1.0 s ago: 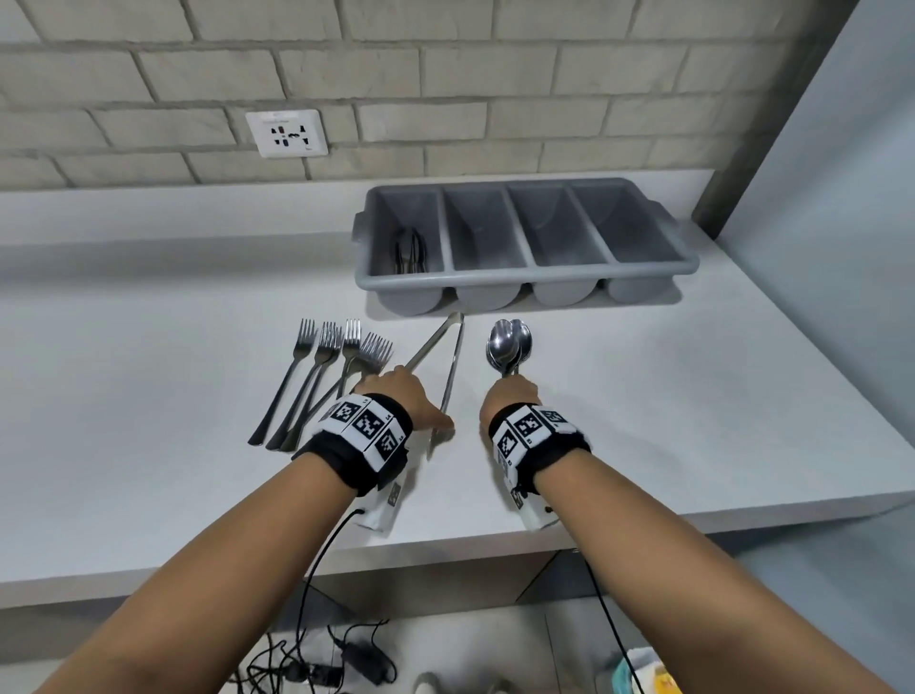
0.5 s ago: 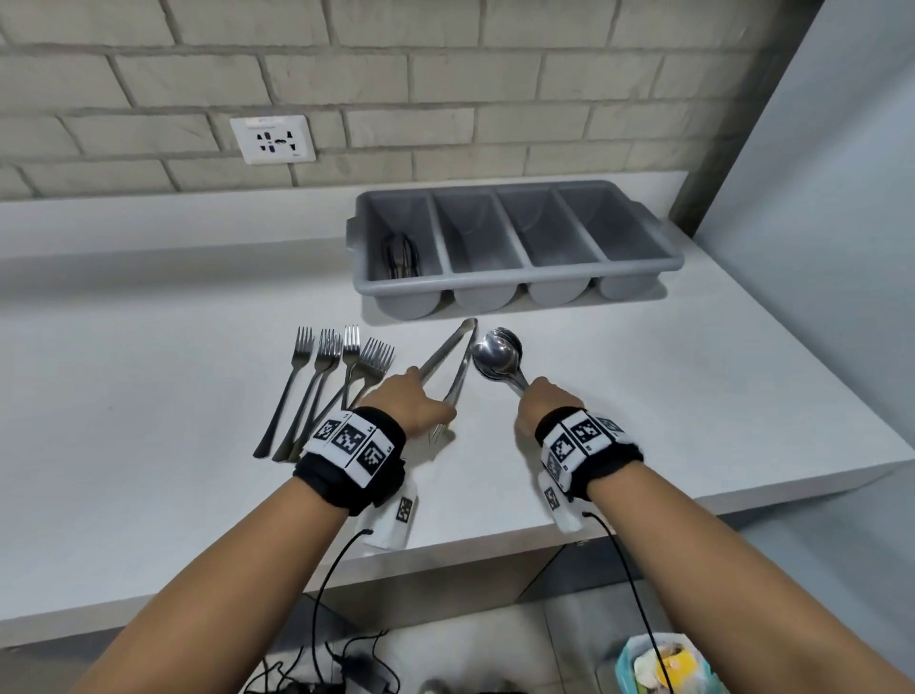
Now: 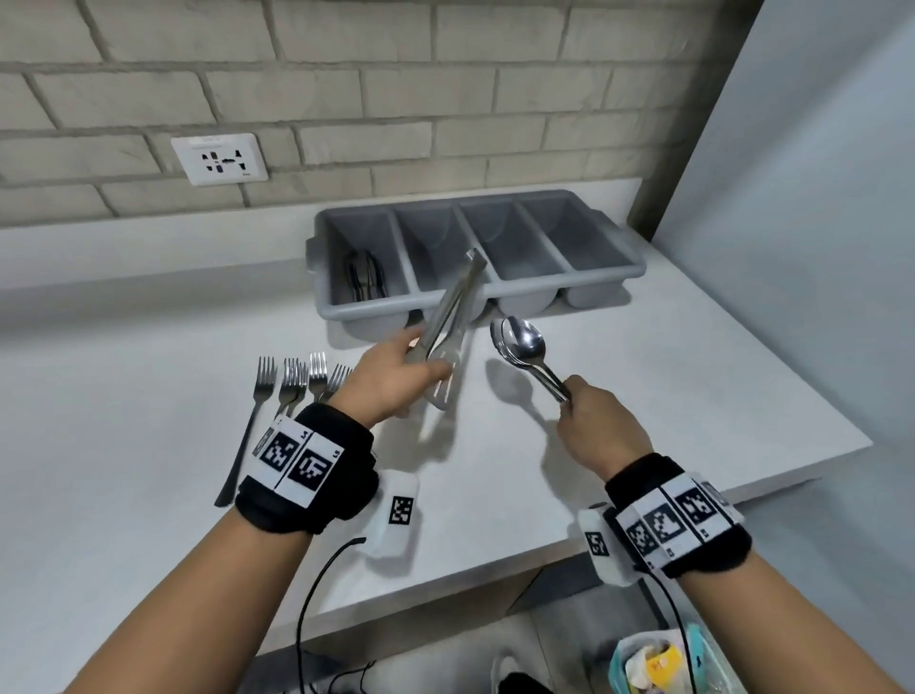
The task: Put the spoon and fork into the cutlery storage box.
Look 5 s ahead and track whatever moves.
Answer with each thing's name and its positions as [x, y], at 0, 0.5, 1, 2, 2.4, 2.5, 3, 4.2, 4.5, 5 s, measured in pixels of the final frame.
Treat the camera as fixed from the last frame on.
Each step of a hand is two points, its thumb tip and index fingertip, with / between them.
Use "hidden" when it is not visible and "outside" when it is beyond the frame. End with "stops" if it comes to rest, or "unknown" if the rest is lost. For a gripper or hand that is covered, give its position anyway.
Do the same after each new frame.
bunch of steel table knives: [448, 323] [449, 231] [437, 249] [434, 263] stops
bunch of steel spoons: [539, 368] [530, 230] [499, 253] [490, 252] stops
bunch of steel forks: [286, 405] [286, 405] [286, 405] [306, 413] [328, 406] [329, 407] [350, 390] [359, 334] [368, 337] [406, 321]
left hand: [452, 364]/[448, 337] [453, 240]/[456, 221] [467, 271]/[456, 269] [299, 416]/[264, 426] [315, 406]/[307, 411] [322, 410]/[311, 422] [364, 408]/[350, 413] [337, 309]/[364, 309] [338, 317]/[364, 338] [358, 322]/[398, 331]
right hand: [573, 407]/[567, 409] [546, 255]/[541, 260] [513, 264]/[514, 269] [357, 381]/[361, 361] [353, 386]/[348, 391] [354, 379]/[353, 383] [359, 368]/[364, 368] [373, 361]/[361, 376] [389, 364]/[380, 374] [432, 344]/[428, 356]

